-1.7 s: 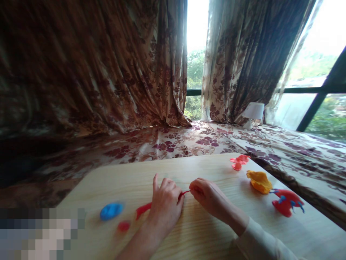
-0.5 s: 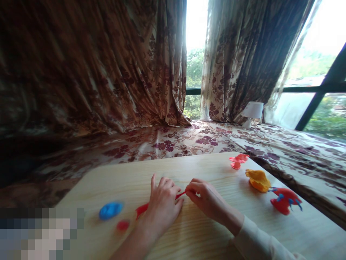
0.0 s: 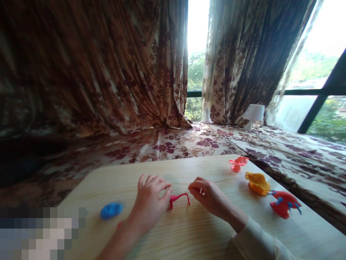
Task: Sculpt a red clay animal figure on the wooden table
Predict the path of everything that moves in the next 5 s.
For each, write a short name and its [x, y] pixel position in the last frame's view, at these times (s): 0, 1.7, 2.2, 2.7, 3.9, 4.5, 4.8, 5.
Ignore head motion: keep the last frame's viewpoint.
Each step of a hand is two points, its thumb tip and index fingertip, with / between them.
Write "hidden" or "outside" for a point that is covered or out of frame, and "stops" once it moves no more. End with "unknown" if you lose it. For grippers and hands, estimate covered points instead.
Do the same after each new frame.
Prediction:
red clay animal figure with a long thin tail: [172, 199] [173, 202] [172, 202] [171, 203] [174, 198] [172, 199] [163, 210] [162, 210]
right hand: [192, 188]/[189, 195] [192, 178]/[183, 180] [196, 178]/[190, 170] [193, 183]/[189, 182] [190, 189]/[182, 189] [190, 186]/[185, 189] [192, 182]/[186, 182] [190, 186]/[184, 183]

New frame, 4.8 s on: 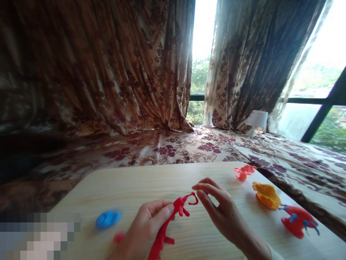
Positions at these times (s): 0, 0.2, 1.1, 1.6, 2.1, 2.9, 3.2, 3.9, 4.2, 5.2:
red clay animal figure with a long thin tail: [167, 224] [166, 224] [165, 213] [167, 217] [176, 208] [175, 210] [176, 210] [168, 223] [167, 222] [163, 218]
left hand: [179, 203]/[182, 209] [178, 204]/[181, 210] [171, 197]/[172, 200] [172, 201]/[173, 202] [177, 203]/[180, 207] [177, 203]/[180, 208] [178, 204]/[180, 208] [176, 204]/[175, 205] [176, 203]/[177, 207] [171, 199]/[174, 202]
right hand: [199, 192]/[192, 193] [196, 197]/[189, 193] [201, 188]/[197, 188] [197, 195]/[195, 196] [198, 192]/[197, 197] [194, 198]/[197, 202] [194, 199]/[189, 192] [196, 197]/[191, 200] [200, 190]/[192, 193] [202, 184]/[194, 196]

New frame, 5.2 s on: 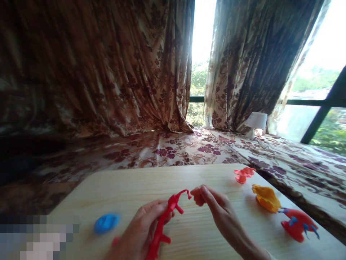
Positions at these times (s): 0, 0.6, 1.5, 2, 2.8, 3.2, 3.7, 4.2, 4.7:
left hand: [170, 203]/[173, 205] [175, 205]/[178, 206] [176, 206]/[179, 209] unknown
right hand: [201, 187]/[193, 199] [193, 196]/[194, 213] [193, 195]/[196, 211] [194, 196]/[192, 199] [197, 195]/[196, 200] [200, 193]/[194, 188] [195, 199]/[189, 190] [194, 198]/[192, 203] [195, 197]/[193, 184]

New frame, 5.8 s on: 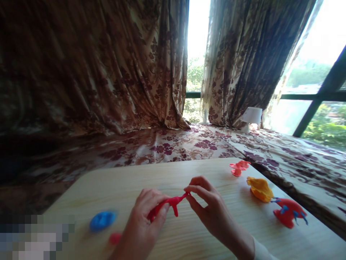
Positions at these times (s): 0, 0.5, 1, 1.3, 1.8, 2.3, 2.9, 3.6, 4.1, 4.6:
red clay animal figure with a long thin tail: [163, 203] [162, 202] [167, 199] [168, 199] [167, 199] [162, 194] [163, 200] [161, 202] [171, 205] [154, 201]
left hand: [168, 204]/[173, 203] [167, 202]/[171, 201] [167, 198]/[171, 196] [168, 200]/[172, 199] [168, 200]/[172, 199] [165, 195]/[169, 198] [165, 201]/[170, 199] [146, 195]/[151, 191] [166, 206]/[171, 209] [180, 215]/[181, 216]
right hand: [189, 195]/[183, 192] [189, 196]/[184, 186] [189, 195]/[188, 187] [188, 195]/[187, 191] [188, 197]/[186, 205] [192, 188]/[193, 198] [189, 199]/[183, 198] [188, 200]/[182, 197] [186, 200]/[184, 209] [185, 203]/[187, 216]

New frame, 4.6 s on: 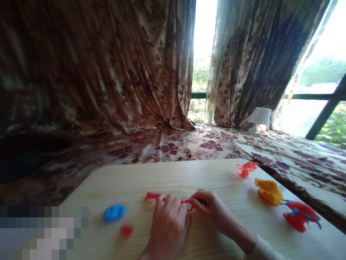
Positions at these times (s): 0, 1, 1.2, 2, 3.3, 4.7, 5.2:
red clay animal figure with a long thin tail: [161, 196] [183, 199] [177, 197] [167, 197] [178, 204] [172, 192] [171, 207]
left hand: [187, 211]/[188, 213] [181, 198]/[185, 200] [174, 196]/[179, 193] [164, 197]/[167, 198] [184, 202]/[185, 201] [175, 194]/[177, 191] unknown
right hand: [192, 200]/[193, 213] [191, 203]/[190, 214] [192, 203]/[189, 212] [195, 195]/[190, 200] [190, 197]/[195, 207] [196, 188]/[196, 200] [201, 188]/[193, 176]

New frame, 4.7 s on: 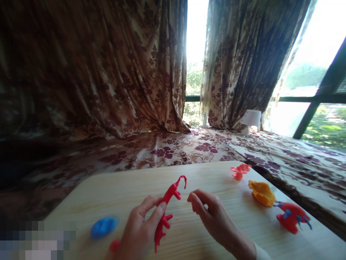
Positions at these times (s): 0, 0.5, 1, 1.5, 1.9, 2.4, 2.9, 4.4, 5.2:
red clay animal figure with a long thin tail: [165, 201] [165, 219] [162, 219] [165, 203] [160, 204] [160, 212] [157, 217] [150, 218] [148, 218]
right hand: [190, 195]/[191, 208] [196, 196]/[187, 183] [195, 193]/[187, 186] [190, 195]/[188, 195] [192, 199]/[188, 203] [191, 204]/[191, 214] [192, 206]/[190, 214] [193, 206]/[190, 212] [194, 206]/[191, 218]

